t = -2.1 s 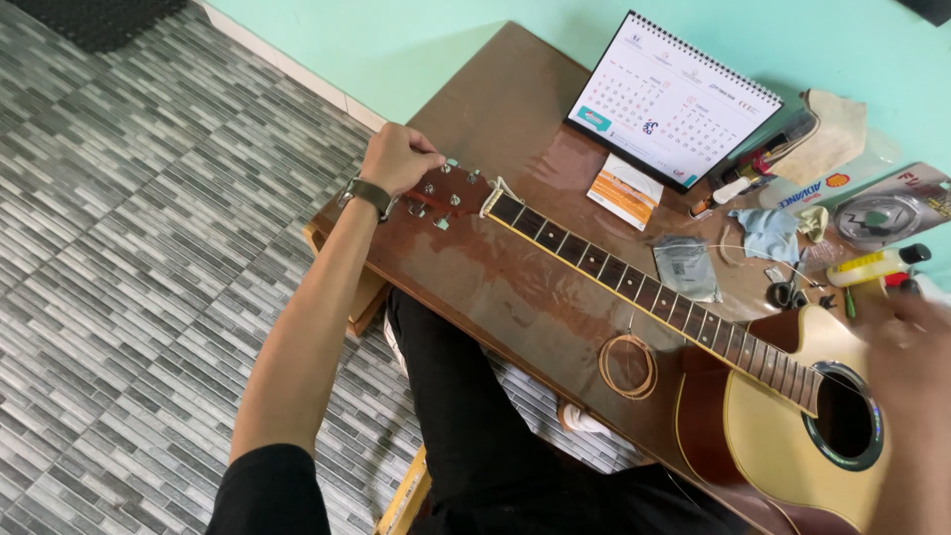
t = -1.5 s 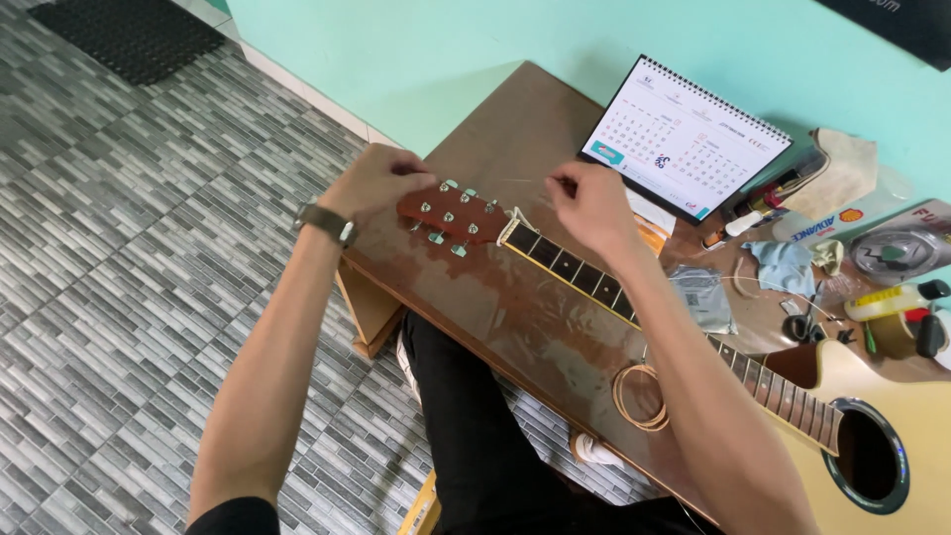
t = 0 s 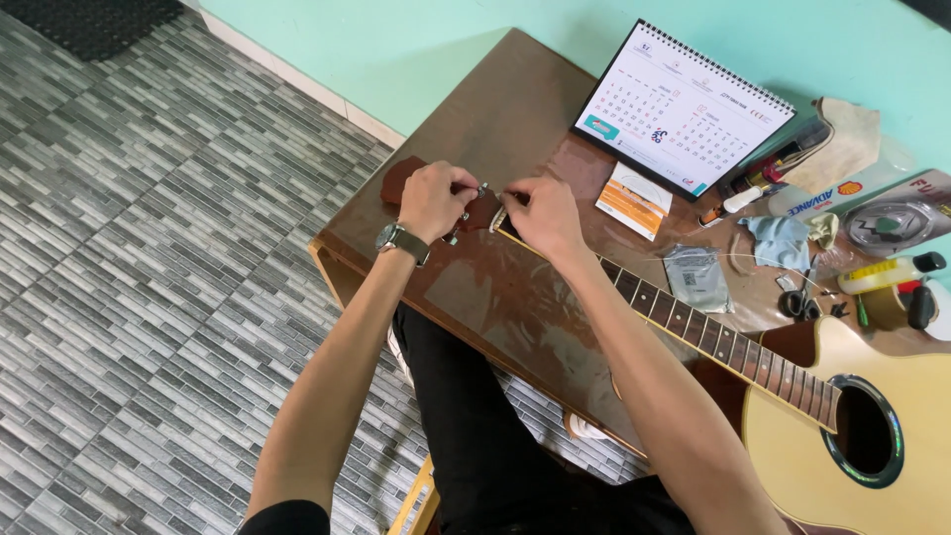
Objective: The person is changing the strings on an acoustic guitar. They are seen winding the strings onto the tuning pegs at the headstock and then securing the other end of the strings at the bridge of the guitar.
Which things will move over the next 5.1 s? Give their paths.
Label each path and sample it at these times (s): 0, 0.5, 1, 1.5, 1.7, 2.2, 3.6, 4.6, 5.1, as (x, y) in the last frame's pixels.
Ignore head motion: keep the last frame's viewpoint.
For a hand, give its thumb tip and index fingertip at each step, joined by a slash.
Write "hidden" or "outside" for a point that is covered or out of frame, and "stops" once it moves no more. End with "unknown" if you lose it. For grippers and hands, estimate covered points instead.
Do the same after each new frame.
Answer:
thin steel guitar string: (501, 193) (497, 193) (492, 188) (493, 191) (494, 191) (495, 191) (508, 195) (510, 211) (508, 211)
left hand: (471, 193)/(476, 188) (472, 194)/(476, 189) (469, 196)/(474, 188) (475, 196)/(478, 187) (475, 195)/(479, 188) (474, 194)/(479, 188) (461, 191)/(460, 191) (367, 115)/(365, 114) (440, 169)/(436, 134)
right hand: (504, 197)/(497, 192) (503, 196)/(496, 192) (492, 195)/(488, 192) (499, 196)/(493, 192) (500, 194)/(493, 188) (498, 194)/(493, 190) (517, 201)/(508, 198) (529, 222)/(511, 221) (524, 222)/(508, 216)

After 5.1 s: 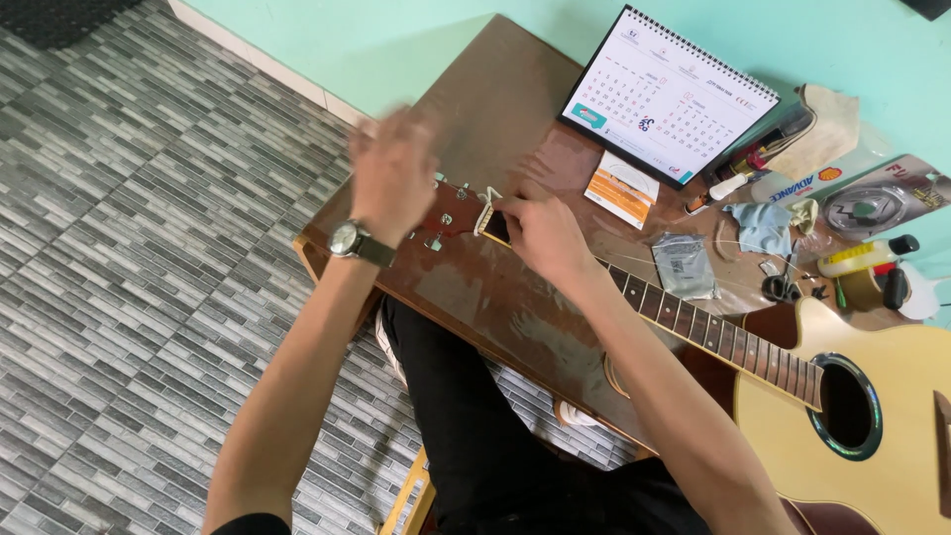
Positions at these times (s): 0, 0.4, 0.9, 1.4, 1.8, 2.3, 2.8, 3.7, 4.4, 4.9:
thin steel guitar string: (495, 202) (499, 200) (499, 207) (501, 216) (507, 202) (512, 204) (514, 201) (479, 179) (478, 189) (492, 193)
left hand: (424, 160)/(420, 125) (448, 184)/(446, 187) (420, 187)/(415, 184) (413, 179)/(411, 177) (425, 163)/(423, 159) (428, 174)/(425, 174) (427, 176)/(426, 177) (448, 213)/(443, 213) (461, 186)/(460, 175) (462, 183)/(470, 172)
right hand: (511, 214)/(495, 208) (510, 214)/(500, 210) (520, 219)/(506, 215) (515, 225)/(503, 220) (518, 215)/(510, 209) (526, 216)/(518, 209) (526, 212)/(519, 205) (476, 182)/(477, 184) (472, 211)/(468, 212) (502, 214)/(497, 215)

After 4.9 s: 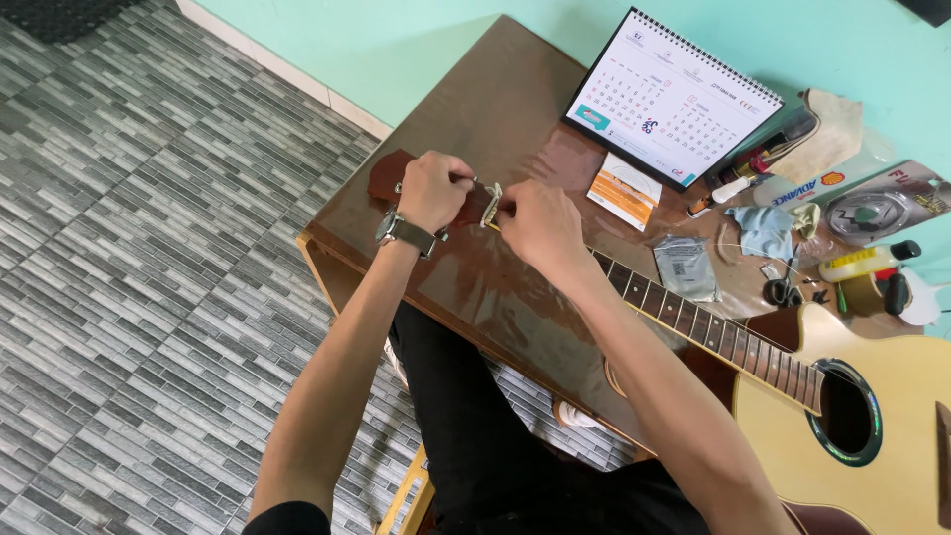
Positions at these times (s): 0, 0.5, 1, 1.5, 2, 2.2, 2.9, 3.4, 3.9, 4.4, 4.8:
thin steel guitar string: (495, 193) (557, 195) (560, 150) (517, 172) (493, 179) (491, 180) (494, 183) (493, 183) (486, 185) stops
left hand: (465, 183)/(474, 172) (462, 185)/(470, 180) (461, 187)/(469, 180) (462, 187)/(470, 180) (457, 187)/(466, 179) (459, 188)/(467, 179) (459, 190)/(466, 180) (460, 189)/(466, 181) (459, 189)/(466, 181) (446, 184)/(456, 179) (451, 189)/(458, 184)
right hand: (505, 214)/(500, 216) (575, 206)/(572, 207) (575, 157)/(594, 139) (523, 174)/(518, 167) (494, 178)/(492, 176) (492, 183)/(490, 180) (499, 183)/(495, 182) (497, 183)/(493, 184) (490, 186)/(488, 185) (479, 185)/(478, 184) (477, 183)/(475, 181)

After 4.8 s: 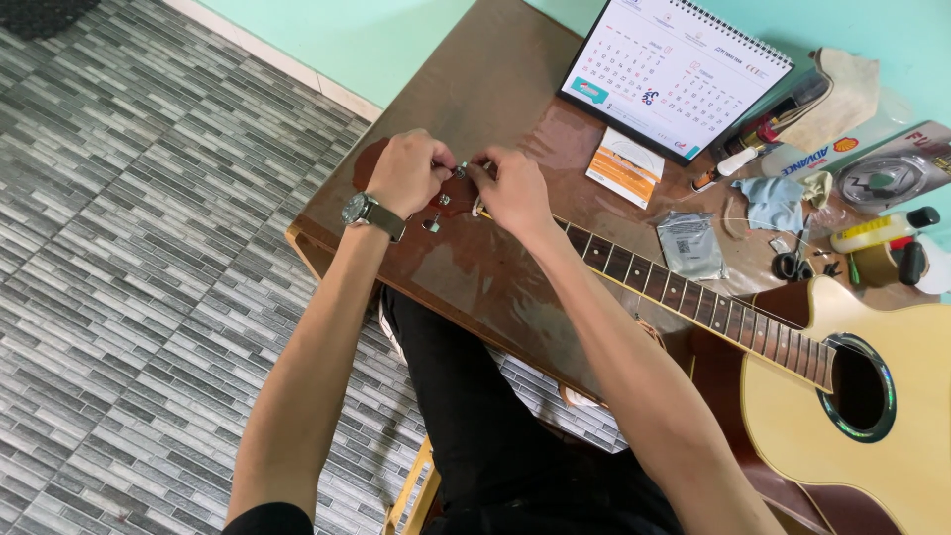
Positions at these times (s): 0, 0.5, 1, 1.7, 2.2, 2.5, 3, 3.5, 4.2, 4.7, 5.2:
thin steel guitar string: (471, 168) (472, 166) (468, 166) (476, 166) (474, 166) (472, 172) (476, 197) (481, 203) (491, 186) stops
left hand: (444, 174)/(450, 169) (444, 174)/(452, 168) (442, 172)/(448, 163) (390, 154)/(391, 149) (304, 116)/(312, 123) (284, 121)/(287, 121) (277, 119)/(275, 121) (279, 112)/(276, 111) (286, 111)/(283, 113) (284, 112)/(282, 114) (330, 141)/(316, 129)
right hand: (470, 168)/(467, 166) (476, 172)/(476, 166) (474, 179)/(473, 178) (487, 172)/(476, 166) (484, 174)/(478, 163) (486, 179)/(475, 174) (474, 225)/(485, 208) (470, 247)/(483, 205) (479, 218)/(494, 194) (480, 214)/(496, 185) (493, 224)/(496, 188)

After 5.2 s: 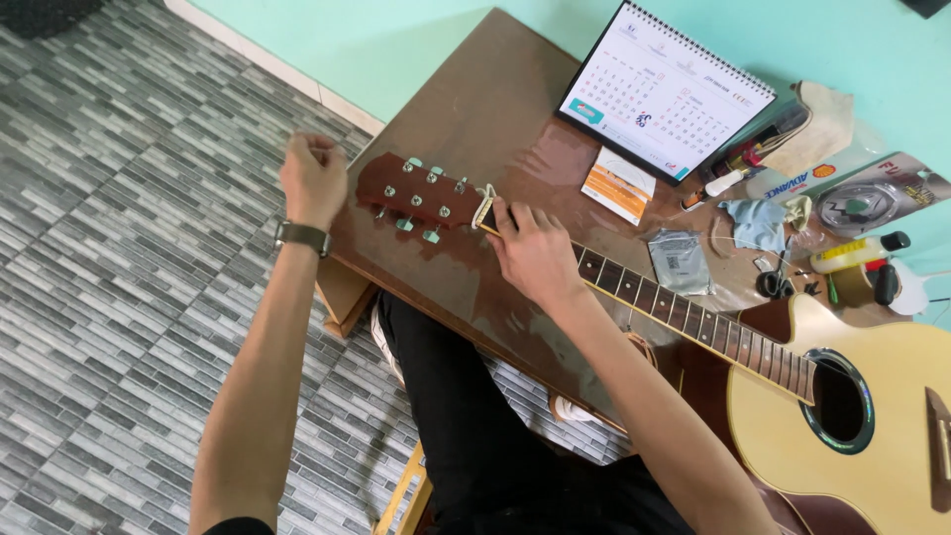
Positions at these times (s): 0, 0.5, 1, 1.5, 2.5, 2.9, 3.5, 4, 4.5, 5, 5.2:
left hand: (338, 151)/(324, 140) (459, 195)/(465, 176) (456, 185)/(458, 183) stops
right hand: (494, 237)/(498, 202) (495, 237)/(501, 203) (495, 237)/(501, 203) (500, 235)/(508, 205) (463, 182)/(460, 179) (466, 182)/(459, 179) (463, 182)/(461, 177) (461, 180)/(460, 179) (456, 179)/(456, 177) (459, 174)/(460, 177) (463, 180)/(465, 184)

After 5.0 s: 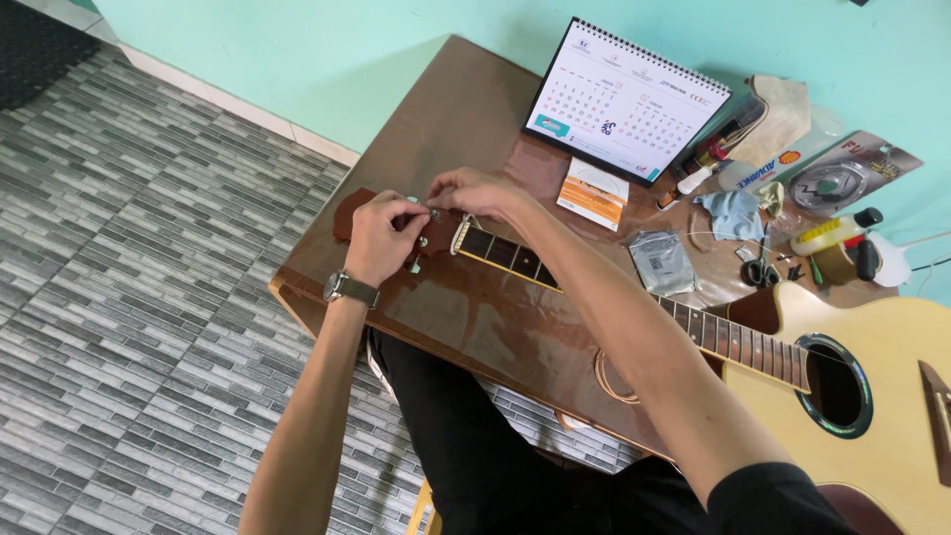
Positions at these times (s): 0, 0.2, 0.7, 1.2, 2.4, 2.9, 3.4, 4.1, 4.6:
left hand: (425, 218)/(427, 213) (424, 219)/(429, 213) (424, 219)/(425, 216) (449, 288)/(452, 284) (490, 265)/(496, 251) stops

